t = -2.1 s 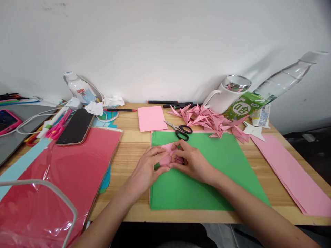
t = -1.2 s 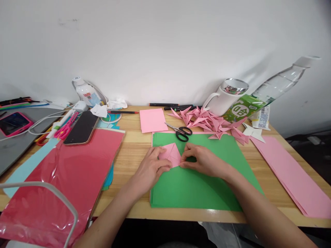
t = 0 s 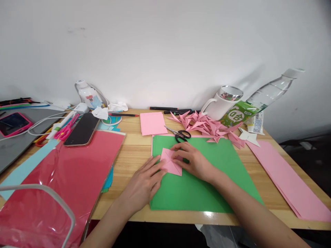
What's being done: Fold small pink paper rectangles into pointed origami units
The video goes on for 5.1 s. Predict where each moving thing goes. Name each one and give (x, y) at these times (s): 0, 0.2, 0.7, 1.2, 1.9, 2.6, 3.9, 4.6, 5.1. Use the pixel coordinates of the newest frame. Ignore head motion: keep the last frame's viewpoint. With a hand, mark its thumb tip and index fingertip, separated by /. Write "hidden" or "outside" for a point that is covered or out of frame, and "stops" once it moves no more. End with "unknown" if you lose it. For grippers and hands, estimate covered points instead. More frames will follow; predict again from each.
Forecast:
left hand: (160, 178)/(169, 172) (161, 177)/(166, 171) (158, 175)/(162, 169) (163, 161)/(161, 152) (170, 168)/(169, 170) (163, 175)/(168, 171) (161, 177)/(168, 171) (163, 166)/(164, 167) (160, 176)/(165, 169)
right hand: (175, 160)/(173, 160) (174, 162)/(169, 163) (170, 169)/(164, 165) (170, 167)/(171, 155) (175, 165)/(172, 162) (174, 187)/(172, 173) (171, 159)/(176, 163) stops

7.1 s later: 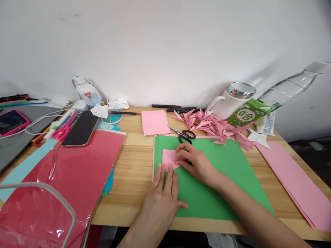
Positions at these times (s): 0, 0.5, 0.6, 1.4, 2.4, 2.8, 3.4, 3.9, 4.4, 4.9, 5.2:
small folded pink origami paper: (170, 159) (171, 160) (171, 160) (168, 160) (171, 160) (175, 168) (176, 171) stops
left hand: (188, 204)/(175, 175) (187, 203)/(174, 175) (186, 203)/(174, 175) (160, 189)/(162, 173) (172, 186)/(169, 175) (171, 184)/(169, 167) (173, 177)/(171, 167) stops
right hand: (177, 161)/(177, 162) (180, 163)/(181, 164) (183, 163)/(183, 163) (176, 168)/(173, 170) (179, 159)/(172, 150) (178, 159)/(175, 156) (180, 160)/(177, 162) (179, 168)/(178, 172) (179, 168)/(170, 162) (179, 170)/(172, 173) (180, 170)/(174, 174)

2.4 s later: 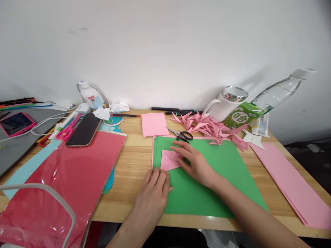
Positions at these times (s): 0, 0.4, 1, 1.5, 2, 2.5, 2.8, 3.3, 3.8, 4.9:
small folded pink origami paper: (169, 160) (173, 167) (174, 170) (174, 172) stops
left hand: (170, 184)/(168, 174) (170, 182)/(167, 167) (171, 175)/(170, 167) (171, 175)/(169, 168) (170, 175)/(169, 166) (169, 175)/(171, 167) (170, 175)/(171, 167) (170, 176)/(169, 164) (168, 176)/(170, 164) (165, 176)/(170, 164)
right hand: (177, 158)/(170, 150) (176, 159)/(174, 156) (178, 160)/(176, 162) (176, 167)/(176, 171) (177, 167)/(168, 161) (177, 169)/(170, 172) stops

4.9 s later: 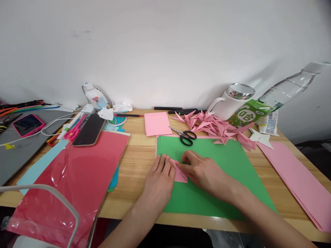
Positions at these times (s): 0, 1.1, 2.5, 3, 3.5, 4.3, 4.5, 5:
small folded pink origami paper: (179, 172) (178, 172) (185, 150) (190, 163) (189, 163) (182, 157) stops
left hand: (168, 175)/(173, 163) (173, 174)/(173, 164) (181, 148)/(182, 155) (194, 156)/(194, 169) (192, 157)/(194, 172) (183, 154)/(178, 144) (184, 155)/(184, 155) (184, 154)/(183, 151)
right hand: (184, 168)/(181, 169) (180, 169)/(172, 164) (192, 149)/(193, 142) (187, 154)/(188, 158) (191, 151)/(188, 149) (189, 154)/(189, 153) (188, 156)/(187, 152) (188, 155)/(185, 150)

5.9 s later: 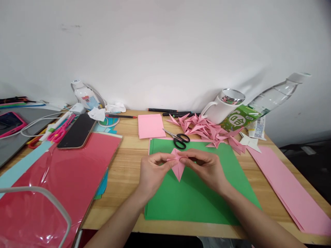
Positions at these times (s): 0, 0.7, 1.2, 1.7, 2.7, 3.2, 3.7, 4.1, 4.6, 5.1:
left hand: (180, 162)/(176, 157) (182, 163)/(177, 160) (179, 161)/(178, 158) (177, 159)/(178, 161) (180, 161)/(174, 163) (176, 157)/(175, 163) (180, 157)/(182, 161) (182, 159)/(183, 165) (186, 170)/(185, 185) (184, 171)/(181, 185)
right hand: (181, 160)/(177, 155) (180, 162)/(178, 160) (181, 160)/(180, 157) (180, 160)/(181, 163) (180, 162)/(177, 157) (179, 162)/(181, 165) (181, 158)/(182, 162) (181, 158)/(179, 157) (181, 159)/(178, 157) (181, 160)/(180, 162)

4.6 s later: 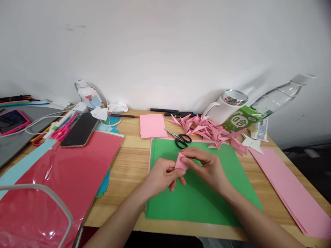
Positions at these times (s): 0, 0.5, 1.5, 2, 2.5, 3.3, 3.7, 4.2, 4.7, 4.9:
small folded pink origami paper: (181, 164) (182, 166) (178, 158) (174, 154) stops
left hand: (187, 170)/(186, 184) (186, 171)/(183, 185) (166, 153)/(170, 140) (179, 156)/(179, 165) (181, 158)/(176, 169) (184, 160)/(181, 167) (181, 158)/(178, 165) stops
right hand: (183, 159)/(179, 157) (183, 160)/(182, 161) (185, 156)/(184, 154) (182, 158)/(183, 161) (180, 164)/(182, 167) stops

